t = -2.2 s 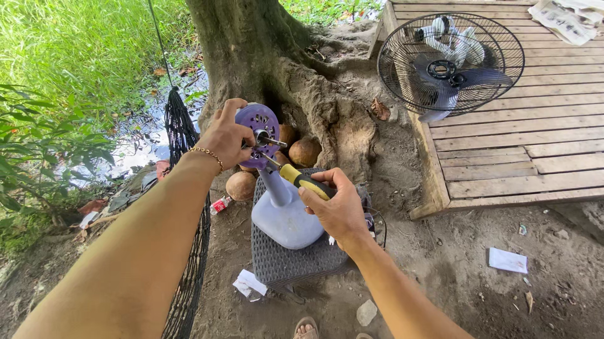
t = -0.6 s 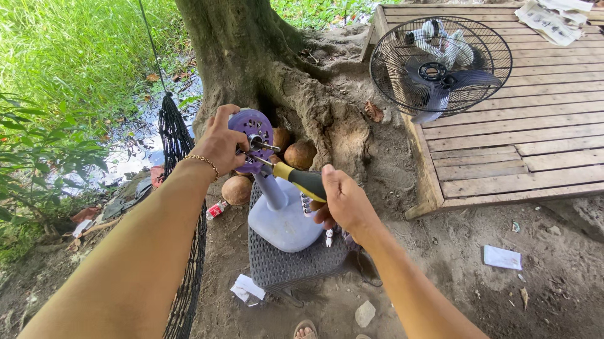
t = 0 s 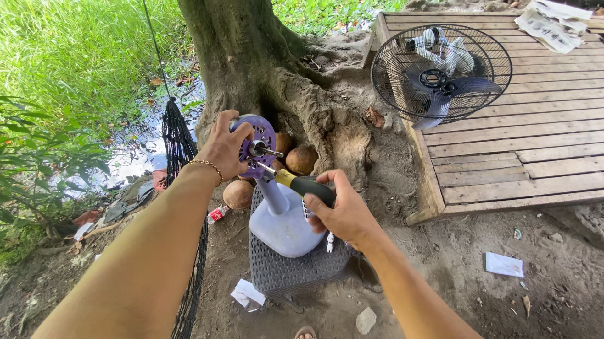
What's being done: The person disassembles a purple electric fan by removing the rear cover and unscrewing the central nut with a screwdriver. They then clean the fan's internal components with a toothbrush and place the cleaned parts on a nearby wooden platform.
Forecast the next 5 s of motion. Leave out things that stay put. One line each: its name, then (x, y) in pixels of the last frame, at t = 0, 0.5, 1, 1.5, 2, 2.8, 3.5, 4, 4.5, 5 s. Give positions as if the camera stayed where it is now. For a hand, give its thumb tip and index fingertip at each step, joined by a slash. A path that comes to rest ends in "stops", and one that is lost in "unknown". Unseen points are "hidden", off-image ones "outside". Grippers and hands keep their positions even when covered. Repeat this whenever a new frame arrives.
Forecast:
left hand: (245, 169)/(249, 138) (250, 168)/(246, 122) (244, 145)/(234, 120) (248, 143)/(235, 120) (240, 130)/(238, 121) (242, 133)/(238, 123) (237, 128)/(237, 124) (239, 131)/(239, 128) (240, 132)/(240, 124) (240, 133)/(239, 122)
right hand: (309, 191)/(319, 189) (308, 185)/(313, 187) (297, 206)/(313, 178) (305, 179)/(314, 188) (294, 182)/(311, 171) (314, 172)/(320, 180) (309, 172)/(314, 178) (293, 190)/(307, 173) (283, 201)/(303, 177) (285, 199)/(301, 181)

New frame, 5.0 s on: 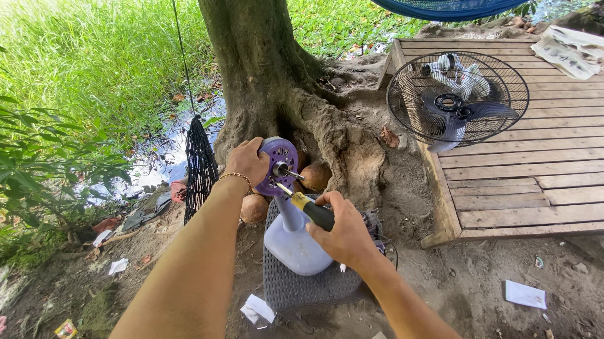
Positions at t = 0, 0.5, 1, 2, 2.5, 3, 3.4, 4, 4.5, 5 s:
yellow and black screwdriver: (307, 205) (308, 206) (309, 207) (304, 202) (337, 189) (322, 174) stops
right hand: (305, 220)/(320, 203) (314, 218)/(318, 216) (327, 206)/(324, 214) (306, 221)/(313, 198) (347, 204)/(352, 190) (328, 185)/(334, 171) (333, 180)/(338, 164) (328, 180)/(331, 162) stops

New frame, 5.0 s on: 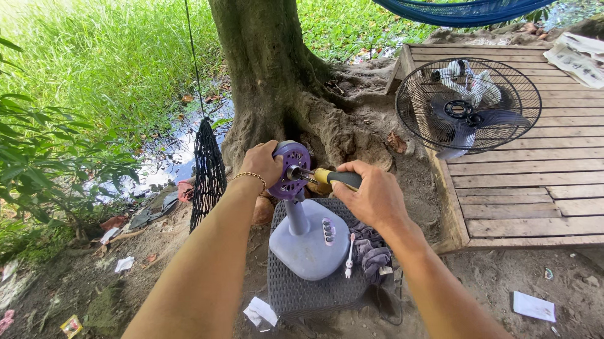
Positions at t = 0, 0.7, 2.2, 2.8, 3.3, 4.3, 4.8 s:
yellow and black screwdriver: (330, 177) (339, 182) (334, 173) (336, 187) (345, 191) (392, 227) (378, 266)
left hand: (280, 157)/(278, 150) (278, 159)/(278, 150) (278, 158)/(277, 149) (277, 160)/(274, 151) (278, 159)/(275, 149) (291, 186)/(294, 175) (297, 190)/(297, 178)
right hand: (334, 187)/(339, 172) (348, 189)/(350, 177) (344, 184)/(345, 169) (347, 197)/(349, 185) (354, 201)/(356, 189) (414, 228)/(402, 235) (380, 267)/(376, 273)

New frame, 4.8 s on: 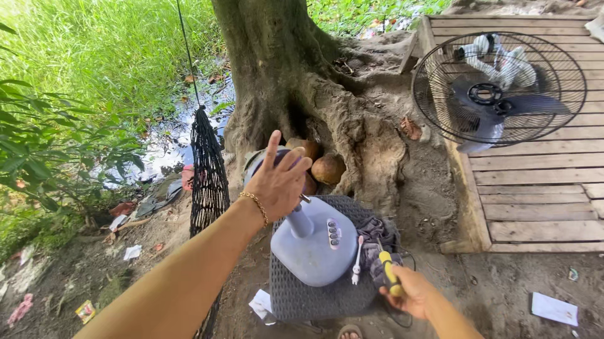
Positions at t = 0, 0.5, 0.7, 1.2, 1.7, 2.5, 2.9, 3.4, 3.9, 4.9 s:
yellow and black screwdriver: (388, 266) (368, 264) (360, 263) (363, 264) (355, 261) (350, 264) (350, 265) (370, 292) hidden hidden
gray-purple cloth: (377, 247) (377, 247) (377, 247) (377, 247) (377, 247) (378, 249) (381, 286) (386, 242) (428, 218) (549, 170)
white and pink toothbrush: hidden hidden hidden hidden hidden (379, 248) (387, 269) (412, 237) (480, 215) (584, 176)
left hand: (297, 191)/(297, 177) (376, 269)/(369, 271) (351, 280)/(357, 262) (368, 282)/(357, 270) (361, 272)/(345, 262) (356, 277)/(343, 256) (356, 274)/(346, 255) (360, 272)/(357, 264) (395, 196)/(395, 205) (494, 165)/(474, 145)
right hand: (390, 268)/(386, 274) (357, 275)/(361, 268) (363, 267)/(361, 268) (359, 267)/(359, 256) (356, 257)/(357, 258) (370, 267)/(386, 256) (391, 287)/(391, 289) (397, 241)/(400, 256) (465, 208)/(447, 209) (563, 177)/(554, 172)

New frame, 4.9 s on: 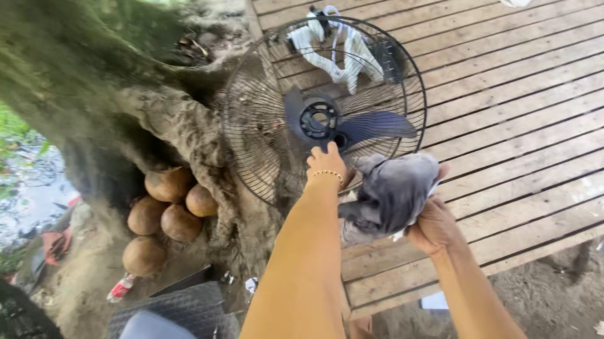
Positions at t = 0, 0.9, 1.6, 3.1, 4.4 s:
gray-purple cloth: (392, 196) (379, 220) outside outside outside
white and pink toothbrush: (432, 185) (410, 190) (220, 302) (69, 332) (111, 304)
black plastic ring nut: (338, 140) (316, 140) (160, 278) outside outside
left hand: (352, 172)/(331, 147) (315, 125)/(319, 125) (154, 258)/(186, 273) (34, 306)/(75, 318) (28, 323)/outside
right hand: (413, 189)/(405, 181) (400, 204)/(382, 198) (217, 316)/(216, 323) outside (110, 315)/(149, 300)

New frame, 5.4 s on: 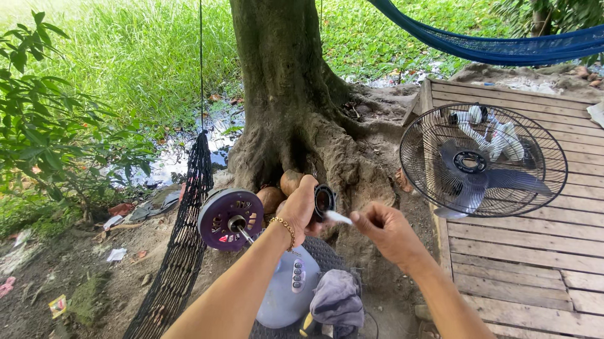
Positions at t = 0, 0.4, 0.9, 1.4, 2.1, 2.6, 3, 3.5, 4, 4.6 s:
white and pink toothbrush: (349, 221) (350, 221) (370, 199) (355, 202) (371, 200) (346, 216) (349, 205) (347, 205) (346, 212) (370, 205)
black plastic ring nut: (324, 202) (326, 203) (329, 197) (341, 205) (333, 203) (334, 207) (341, 192) (332, 186) (333, 194) (340, 211)
left hand: (312, 181)/(323, 203) (316, 183)/(326, 202) (320, 176)/(335, 193) (330, 184)/(346, 202) (327, 185)/(345, 201) (330, 181)/(338, 205) (331, 177)/(343, 186) (321, 177)/(336, 178) (321, 185)/(334, 185) (322, 178)/(351, 204)
right hand: (354, 216)/(368, 230) (353, 219)/(367, 234) (376, 212)/(373, 222) (362, 208)/(365, 221) (381, 207)/(378, 221) (356, 220)/(357, 233) (359, 213)/(359, 225) (357, 212)/(363, 224) (359, 220)/(368, 232) (379, 213)/(384, 227)

